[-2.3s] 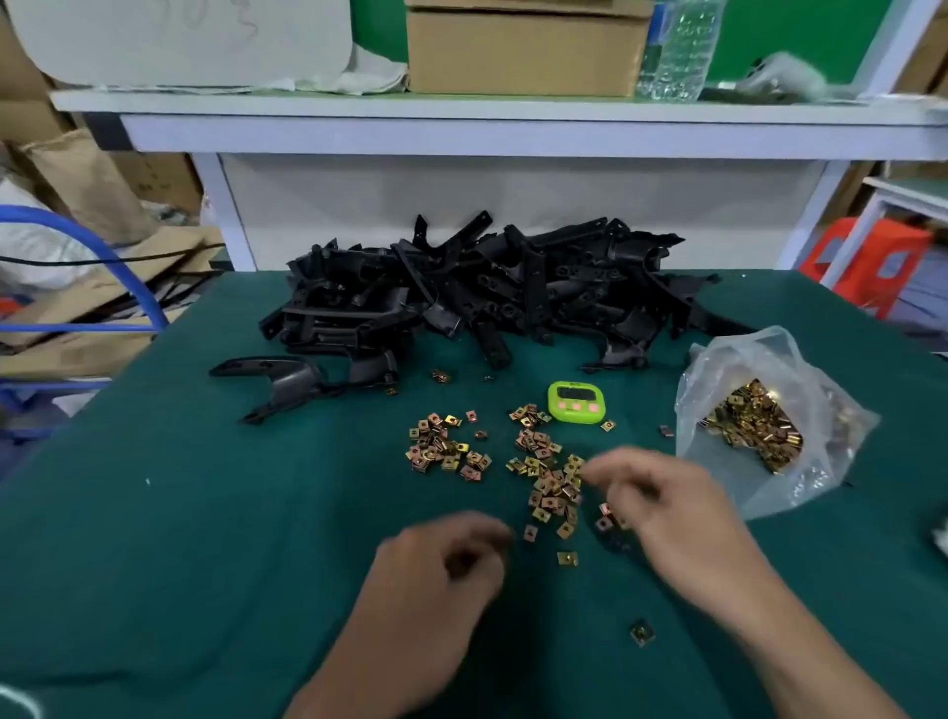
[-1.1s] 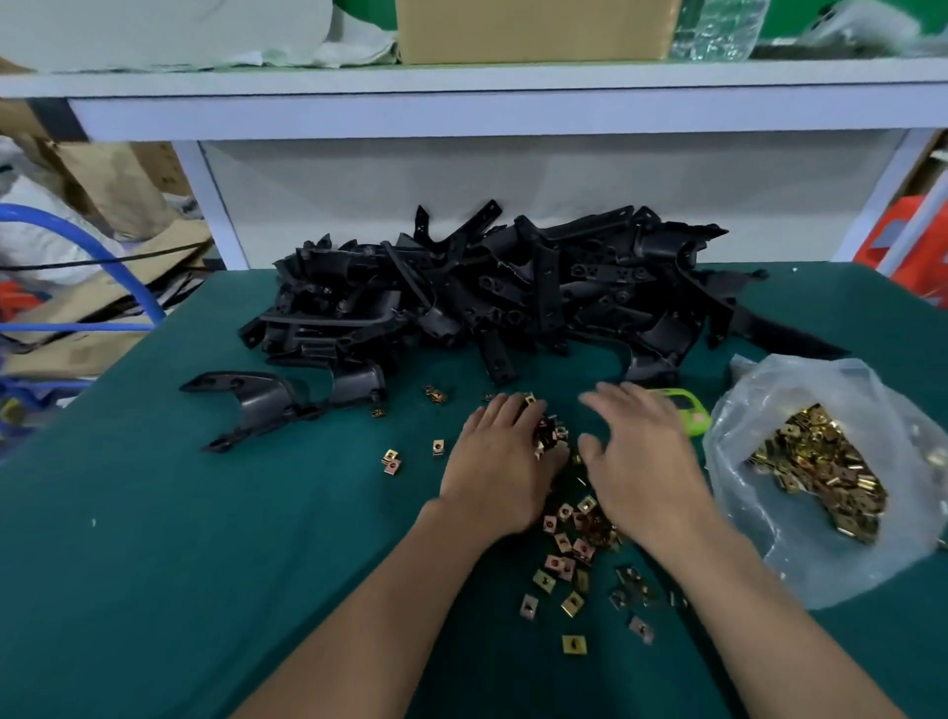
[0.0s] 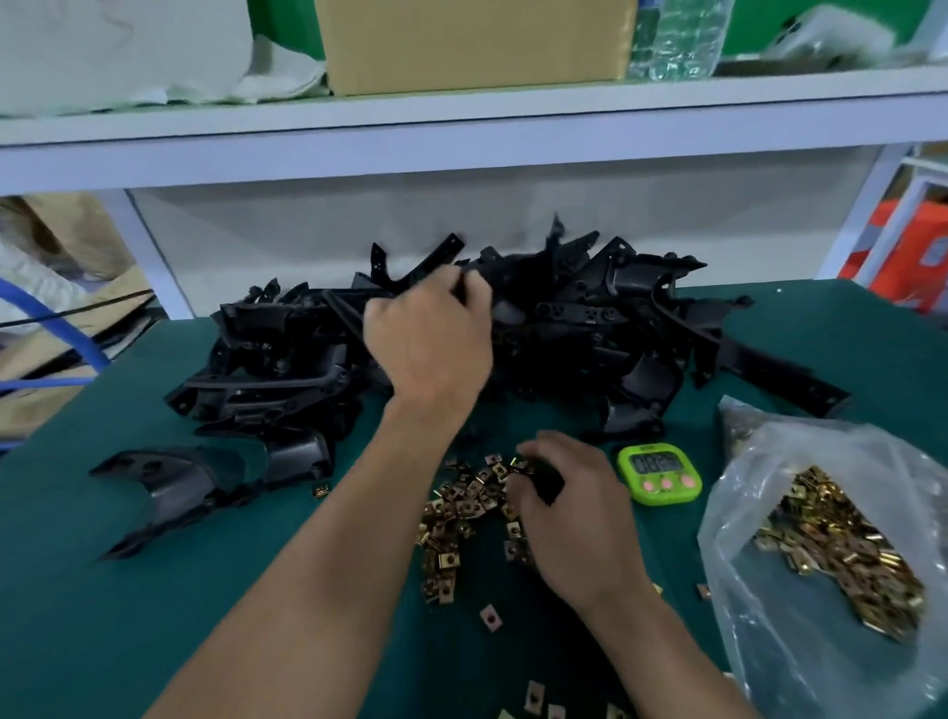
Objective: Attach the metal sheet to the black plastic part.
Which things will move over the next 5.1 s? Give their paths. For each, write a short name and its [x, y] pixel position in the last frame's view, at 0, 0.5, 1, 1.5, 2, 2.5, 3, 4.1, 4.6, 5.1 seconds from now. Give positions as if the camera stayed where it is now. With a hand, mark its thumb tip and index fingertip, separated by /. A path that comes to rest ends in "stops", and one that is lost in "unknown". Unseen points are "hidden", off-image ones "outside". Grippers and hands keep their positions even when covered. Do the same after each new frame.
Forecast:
black plastic bracket: [496, 274] [505, 506] [584, 536] [535, 501] [528, 509] [537, 503] [525, 515] [516, 523] stops
left hand: [462, 270]/[463, 312] [501, 572]/[492, 605] [574, 628]/[574, 622] [410, 527]/[418, 518] [407, 531]/[413, 527] [518, 644]/[520, 599] [438, 529]/[448, 528] [456, 529]/[456, 520] [449, 516]/[458, 552] [451, 525]/[463, 510]
right hand: [512, 475]/[515, 443] [516, 473]/[577, 421] [523, 497]/[527, 467] [569, 538]/[553, 484] [558, 538]/[551, 512] [564, 537]/[561, 514] [563, 539]/[547, 512] [579, 544]/[542, 512] [577, 546]/[544, 516] [573, 546]/[537, 518]

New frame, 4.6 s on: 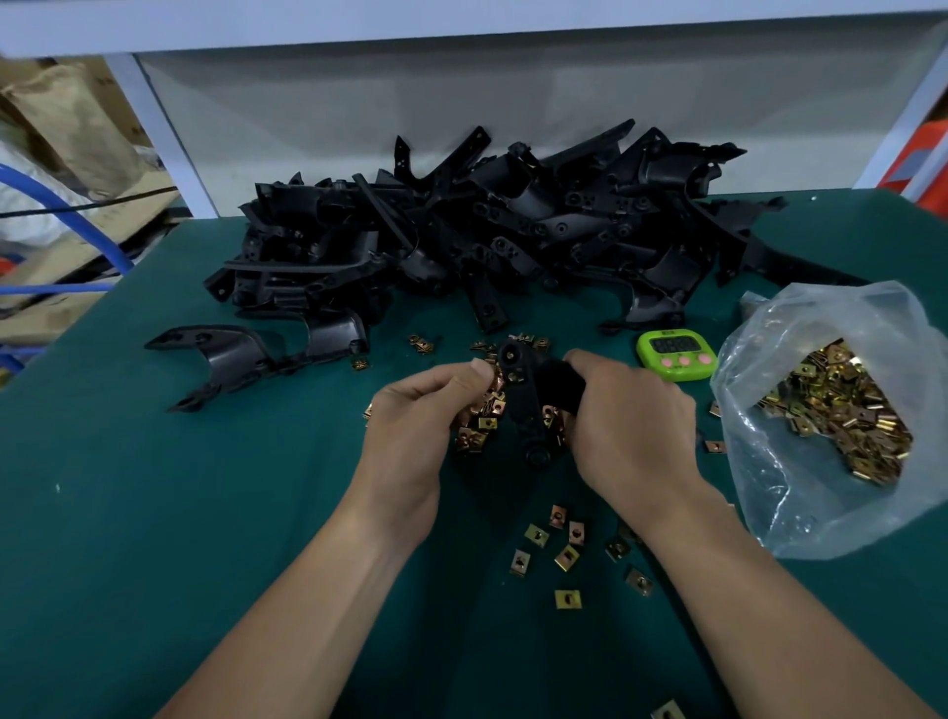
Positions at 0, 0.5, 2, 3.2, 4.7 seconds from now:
black plastic bracket: [539, 388] [539, 391] [521, 375] [554, 365] [556, 362]
copper-colored metal clip: [490, 369] [495, 374] [477, 385] [521, 352] [524, 347]
left hand: [488, 365]/[497, 391] [488, 375]/[500, 363] [501, 384]/[491, 434] [465, 386]/[498, 381] [487, 394]/[495, 386]
right hand: [598, 409]/[570, 381] [595, 407]/[563, 383] [522, 398]/[520, 354] [558, 381]/[574, 376] [556, 382]/[570, 373]

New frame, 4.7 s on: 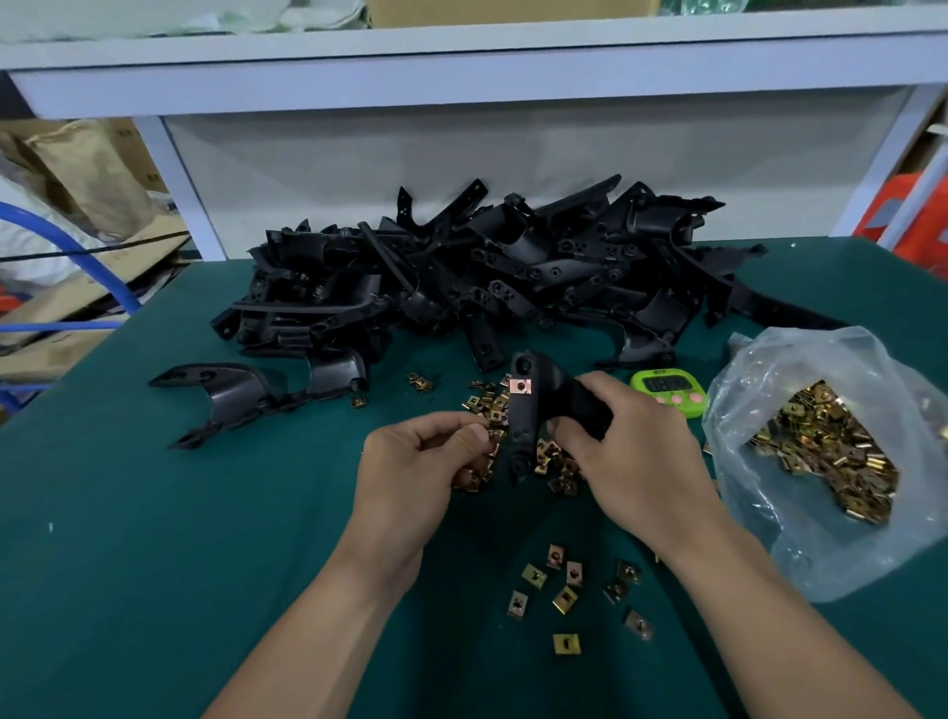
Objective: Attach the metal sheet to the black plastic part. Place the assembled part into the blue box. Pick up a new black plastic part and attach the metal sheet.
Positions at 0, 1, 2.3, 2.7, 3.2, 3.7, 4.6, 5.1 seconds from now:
black plastic bracket: [551, 400] [533, 402] [571, 356] outside outside hidden hidden hidden
copper-colored metal clip: [520, 385] [499, 390] [519, 289] outside hidden hidden hidden hidden
left hand: [484, 431]/[492, 423] [514, 443]/[512, 430] [517, 334]/[531, 352] outside outside outside [446, 422]/[442, 392] [452, 437]/[457, 430]
right hand: [552, 420]/[565, 410] [537, 421]/[548, 405] [610, 417]/[600, 358] outside outside outside [548, 337]/[556, 279] [533, 324]/[539, 290]

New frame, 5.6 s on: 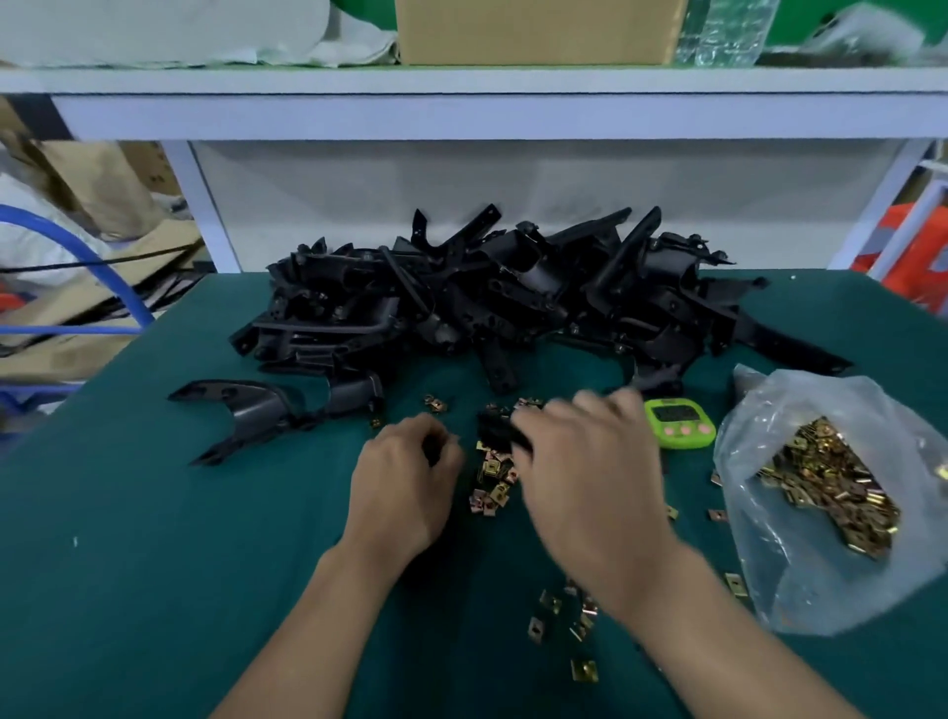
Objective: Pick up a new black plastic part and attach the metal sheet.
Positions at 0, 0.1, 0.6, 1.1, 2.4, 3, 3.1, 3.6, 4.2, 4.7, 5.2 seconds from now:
black plastic bracket: [501, 431] [492, 479] [522, 460] [578, 442] [545, 463] [543, 467] [543, 466] [545, 466] [542, 472] [537, 471] [536, 462]
left hand: [451, 438]/[447, 452] [440, 444]/[443, 461] [484, 473]/[476, 453] [496, 482]/[501, 482] [467, 450]/[489, 451] [485, 458]/[503, 451] [483, 455]/[507, 449] [500, 458]/[498, 439] [500, 473]/[505, 462] [491, 459]/[501, 453] [506, 456]/[503, 454]
right hand: [518, 449]/[524, 445] [465, 512]/[492, 467] [547, 475]/[543, 423] [577, 468]/[597, 466] [548, 485]/[567, 469] [546, 488]/[562, 465] [546, 489]/[562, 465] [549, 489]/[565, 465] [556, 496]/[549, 442] [557, 485]/[549, 452] [565, 476]/[549, 431]

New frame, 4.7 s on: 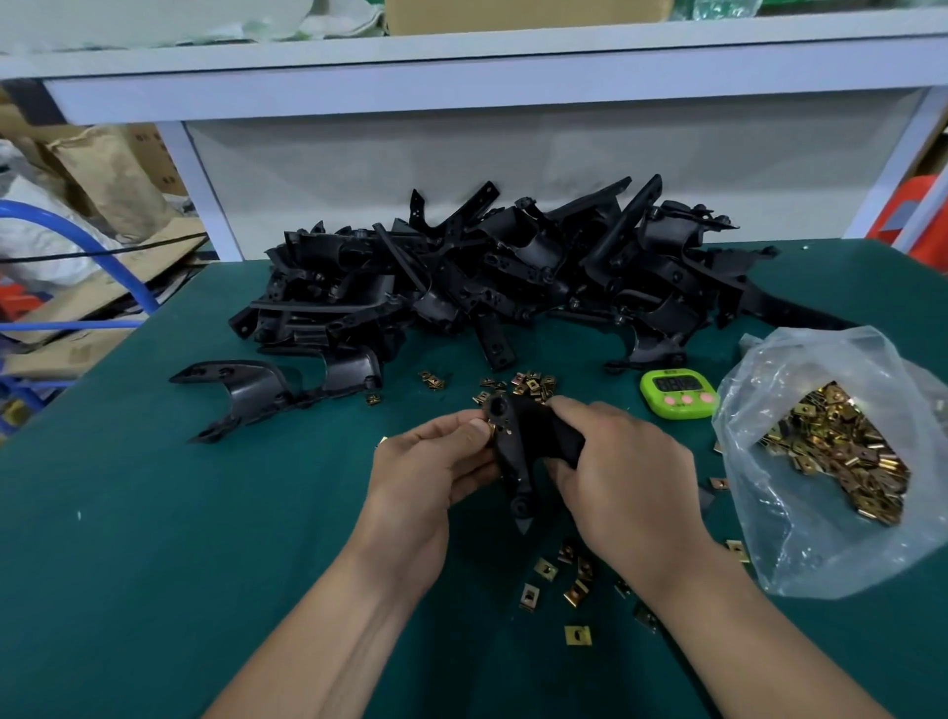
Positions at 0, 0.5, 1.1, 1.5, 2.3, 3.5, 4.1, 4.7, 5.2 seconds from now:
black plastic bracket: [532, 440] [530, 430] [522, 429] [541, 441] [534, 439] [567, 424] [561, 433] [555, 430] [558, 423]
small brass metal clip: [493, 428] [485, 430] [479, 432] [504, 426] [490, 436] [543, 402] [530, 418] [529, 416] [535, 393]
small brass metal clip: hidden hidden hidden hidden hidden [525, 434] [521, 462] [528, 467] [536, 445]
left hand: [484, 429]/[493, 422] [499, 425]/[496, 423] [513, 426]/[456, 354] [498, 425]/[516, 447] [522, 437]/[527, 450] [517, 440]/[519, 427] [511, 463]/[514, 430] [520, 471]/[522, 443] [516, 436]/[537, 417]
right hand: [553, 455]/[544, 421] [560, 444]/[544, 400] [555, 455]/[535, 420] [540, 468]/[549, 411] [533, 462]/[536, 435] [573, 443]/[583, 405] [561, 454]/[570, 396] [557, 450]/[560, 398] [545, 441]/[558, 388]

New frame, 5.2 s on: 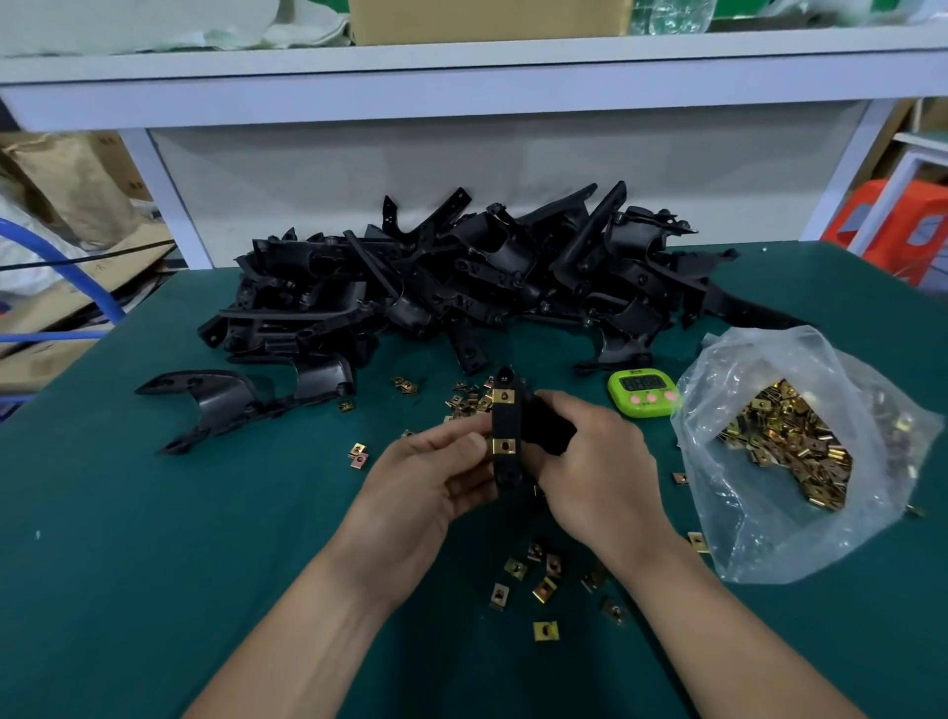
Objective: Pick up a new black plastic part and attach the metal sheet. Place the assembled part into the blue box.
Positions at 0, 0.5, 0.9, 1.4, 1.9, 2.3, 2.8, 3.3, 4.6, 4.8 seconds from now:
black plastic bracket: [526, 424] [522, 407] outside outside hidden hidden hidden hidden hidden hidden
black plastic bracket: hidden hidden hidden hidden hidden hidden hidden [471, 336] [535, 395] [559, 403]
small brass metal clip: [504, 396] [501, 371] outside outside hidden hidden hidden hidden hidden hidden
left hand: [485, 439]/[505, 419] [499, 406]/[509, 377] outside outside outside outside [473, 376]/[474, 387] [454, 420]/[461, 415] [515, 431]/[518, 414] [466, 430]/[470, 406]
right hand: [514, 442]/[526, 391] [511, 428]/[523, 395] outside outside outside outside [557, 341]/[558, 312] [478, 325]/[493, 336] [537, 443]/[551, 385] [562, 435]/[576, 413]

